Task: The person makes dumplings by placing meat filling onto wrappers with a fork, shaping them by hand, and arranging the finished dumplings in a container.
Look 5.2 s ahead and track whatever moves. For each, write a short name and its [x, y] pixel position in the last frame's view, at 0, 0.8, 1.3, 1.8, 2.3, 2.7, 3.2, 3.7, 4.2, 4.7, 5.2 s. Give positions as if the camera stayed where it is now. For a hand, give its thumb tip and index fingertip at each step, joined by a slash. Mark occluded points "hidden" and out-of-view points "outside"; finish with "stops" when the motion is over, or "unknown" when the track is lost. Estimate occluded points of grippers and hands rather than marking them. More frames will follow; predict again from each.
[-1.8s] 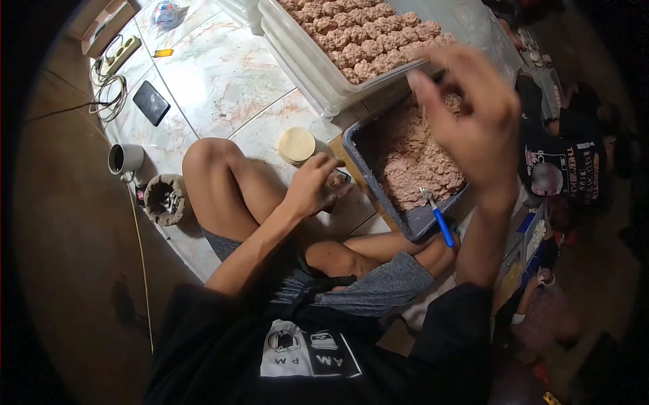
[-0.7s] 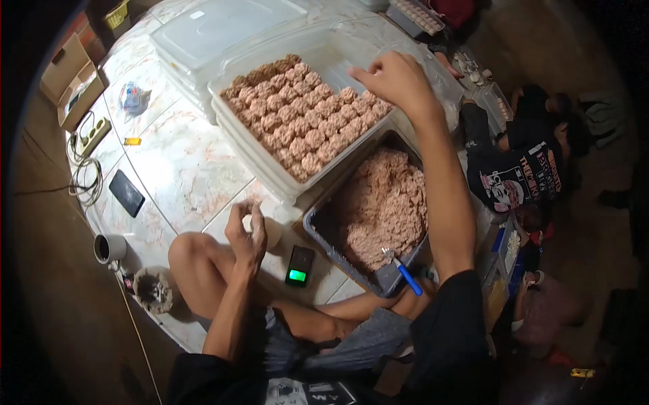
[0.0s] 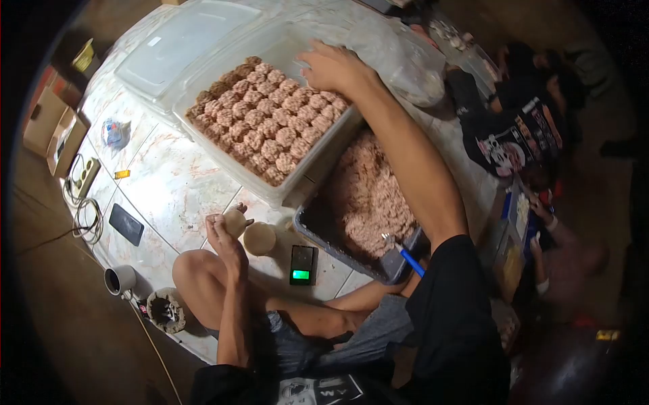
blue-handled fork: [403, 252] [420, 239] [428, 269] [374, 251] [383, 285] [385, 246] [355, 291] [382, 281] [407, 272] [351, 290] [359, 286]
round wrapper made into a meat dumpling: [234, 223] [287, 270] [322, 282] [308, 275] [336, 275] [317, 274] [332, 273] [296, 269] [298, 273] [314, 273] [312, 274]
left hand: [216, 215]/[225, 211] [274, 255]/[285, 240] [313, 269]/[323, 251] [298, 264]/[306, 250] [355, 272]/[350, 264] [314, 256]/[320, 253] [300, 253]/[342, 253] [274, 255]/[302, 251] [285, 260]/[309, 253] [278, 258]/[319, 246] [274, 260]/[320, 247]
right hand: [303, 71]/[305, 57] [420, 250]/[419, 251] [397, 253]/[397, 253] [379, 258]/[378, 262] [388, 291]/[390, 289] [392, 252]/[392, 251] [360, 294]/[363, 293] [390, 275]/[390, 278] [403, 271]/[406, 270] [360, 297]/[366, 298] [360, 294]/[365, 293]

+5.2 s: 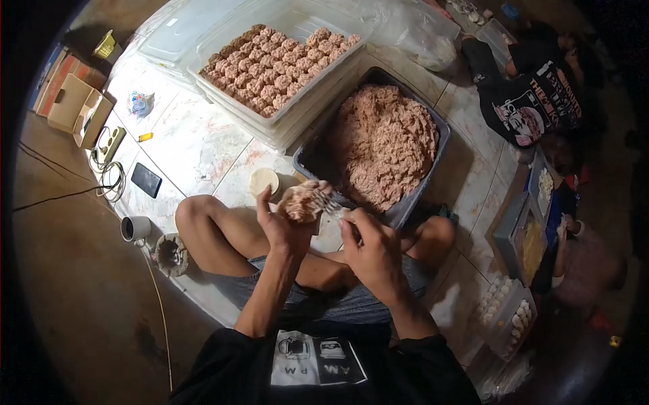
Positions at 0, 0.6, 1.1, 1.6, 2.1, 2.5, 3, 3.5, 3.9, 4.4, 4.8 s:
blue-handled fork: [342, 213] [346, 221] [355, 216] [374, 189] [364, 216] [357, 211] [362, 225] [387, 220] [390, 216] [383, 219] [365, 229]
round wrapper made into a meat dumpling: [300, 205] [316, 233] [316, 232] [338, 208] [333, 213] [321, 198] [332, 219] [318, 214] [313, 212] [327, 211] [337, 217]
left hand: [264, 187]/[311, 179] [315, 189]/[338, 235] [297, 180]/[338, 219] [341, 204]/[343, 196] [350, 223]/[343, 203] [367, 224]/[341, 201] [357, 230]/[341, 214] [357, 232]/[331, 211] [348, 220]/[324, 211] [344, 229]/[333, 215] [335, 228]/[338, 207]
right hand: [342, 222]/[349, 222] [356, 222]/[359, 222] [361, 224]/[362, 216] [365, 198]/[360, 205] [361, 223]/[358, 216] [379, 228]/[378, 212] [370, 235]/[368, 229] [388, 234]/[390, 236] [395, 230]/[402, 225] [393, 220]/[397, 224] [374, 239]/[383, 244]

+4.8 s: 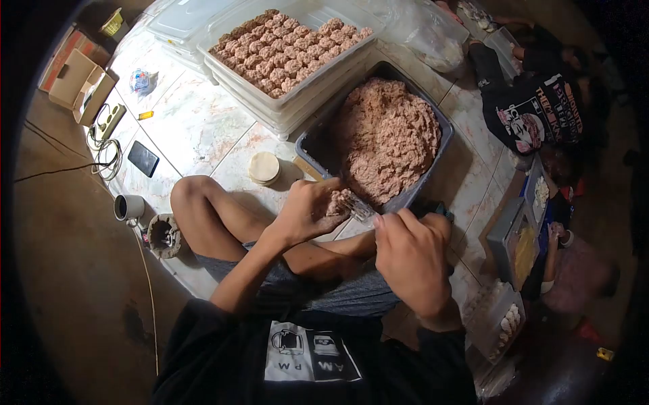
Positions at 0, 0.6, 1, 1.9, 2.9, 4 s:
blue-handled fork: [369, 216] [358, 221] [381, 220] [405, 198] [404, 193] [405, 205]
round wrapper made into a meat dumpling: [339, 204] [329, 201] [319, 199] [275, 198] [306, 191] [304, 191]
left hand: [336, 215]/[340, 194] [353, 184]/[335, 188] [349, 206]/[342, 190] [316, 204]/[293, 195] [302, 201]/[307, 181] [274, 169]/[271, 165]
right hand: [377, 226]/[386, 231] [369, 233]/[369, 233] [394, 223]/[398, 223] [415, 196]/[419, 201] [407, 195]/[409, 200] [403, 200]/[405, 202]

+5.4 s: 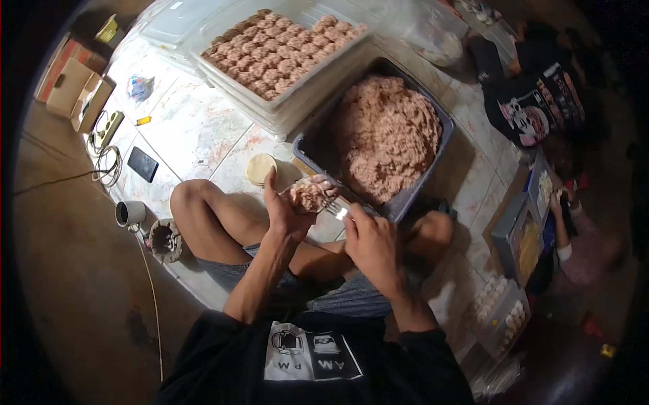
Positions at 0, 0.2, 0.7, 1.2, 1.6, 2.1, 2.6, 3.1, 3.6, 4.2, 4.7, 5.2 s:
blue-handled fork: [342, 213] [332, 207] [329, 215] [362, 206] [348, 200] [377, 179] [346, 208] [374, 198] [349, 212] [351, 208] [374, 217] [348, 239]
round wrapper made into a meat dumpling: [305, 196] [304, 198] [301, 204] [303, 198] [323, 213] [308, 204] [314, 204] [302, 188] [317, 205] [320, 201] [303, 201] [321, 211]
left hand: [272, 168]/[320, 176] [272, 165]/[322, 179] [267, 168]/[321, 185] [287, 168]/[320, 186] [318, 206]/[327, 191] [325, 202]/[312, 198] [332, 213]/[325, 203] [340, 195]/[318, 181] [357, 220]/[333, 190] [351, 217]/[329, 197] [344, 208]/[320, 199] [345, 220]/[331, 209]
right hand: [350, 219]/[355, 219] [331, 217]/[335, 216] [331, 218]/[334, 214] [357, 210]/[366, 206] [352, 209]/[358, 207] [382, 190]/[384, 194] [361, 213]/[367, 221] [379, 198]/[372, 206] [353, 229]/[347, 220] [366, 222]/[365, 217] [380, 224]/[379, 228] [356, 241]/[371, 252]

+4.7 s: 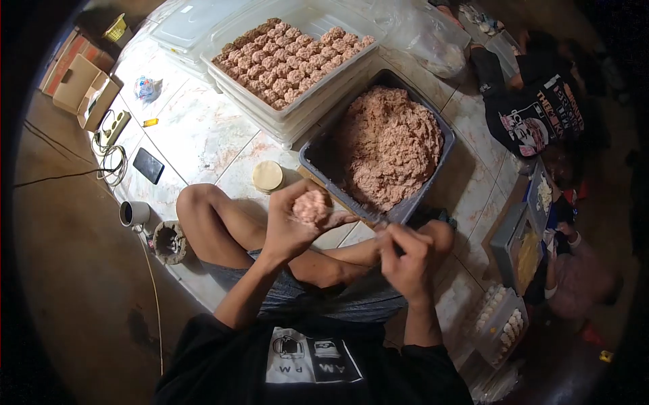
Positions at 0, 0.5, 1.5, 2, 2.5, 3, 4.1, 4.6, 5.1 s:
blue-handled fork: [376, 225] [351, 246] [401, 220] [396, 216] [396, 213] [403, 193] stops
round wrapper made into a meat dumpling: [310, 208] [327, 218] [339, 212] [335, 203] [275, 183] [273, 196] [222, 217] [264, 206] [287, 205]
left hand: [349, 216]/[326, 207] [350, 227]/[336, 217] [364, 224]/[347, 208] [352, 221]/[341, 207] [290, 183]/[279, 178] [272, 184]/[256, 182] [242, 191]/[232, 188] [282, 179]/[263, 177] [233, 151]/[246, 144]
right hand: [383, 232]/[382, 235] [360, 246]/[374, 257] [409, 220]/[415, 235] [406, 216]/[406, 229] [402, 211]/[405, 217] [289, 214]/[293, 191] [365, 35]/[353, 31] [342, 32]/[327, 18] [307, 203]/[302, 194]

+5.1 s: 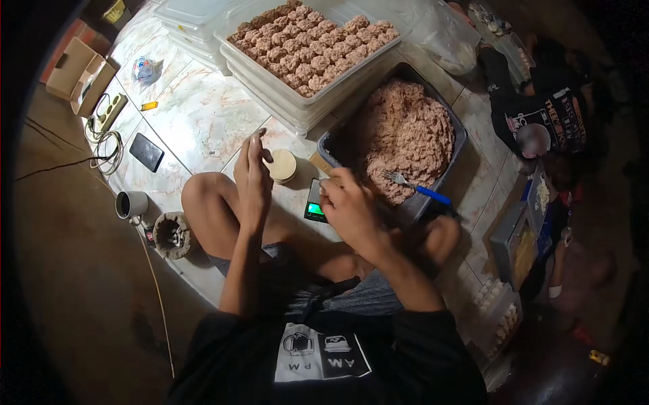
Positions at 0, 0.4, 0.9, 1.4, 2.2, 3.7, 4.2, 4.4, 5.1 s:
blue-handled fork: [418, 188] [418, 188] [418, 188] [418, 188] [418, 188] hidden hidden [413, 205] [412, 192]
round wrapper made into a meat dumpling: [301, 196] [321, 195] [321, 195] hidden hidden hidden hidden hidden hidden
round dumpling wrapper: hidden hidden hidden hidden hidden [258, 155] [339, 203] [323, 192] [318, 189]
left hand: [252, 139]/[264, 131] [271, 141]/[269, 144] [278, 143]/[274, 147] [273, 142]/[275, 150] [273, 132]/[276, 142] [239, 142]/[261, 135] [331, 187]/[348, 183] [319, 179]/[328, 172] [332, 180]/[329, 179]
right hand: [329, 197]/[323, 187] [331, 222]/[331, 203] [343, 221]/[342, 207] [314, 188]/[311, 184] [347, 10]/[368, 17] [431, 199]/[430, 202] [412, 202]/[414, 201] [415, 203]/[412, 194] [419, 202]/[416, 199]

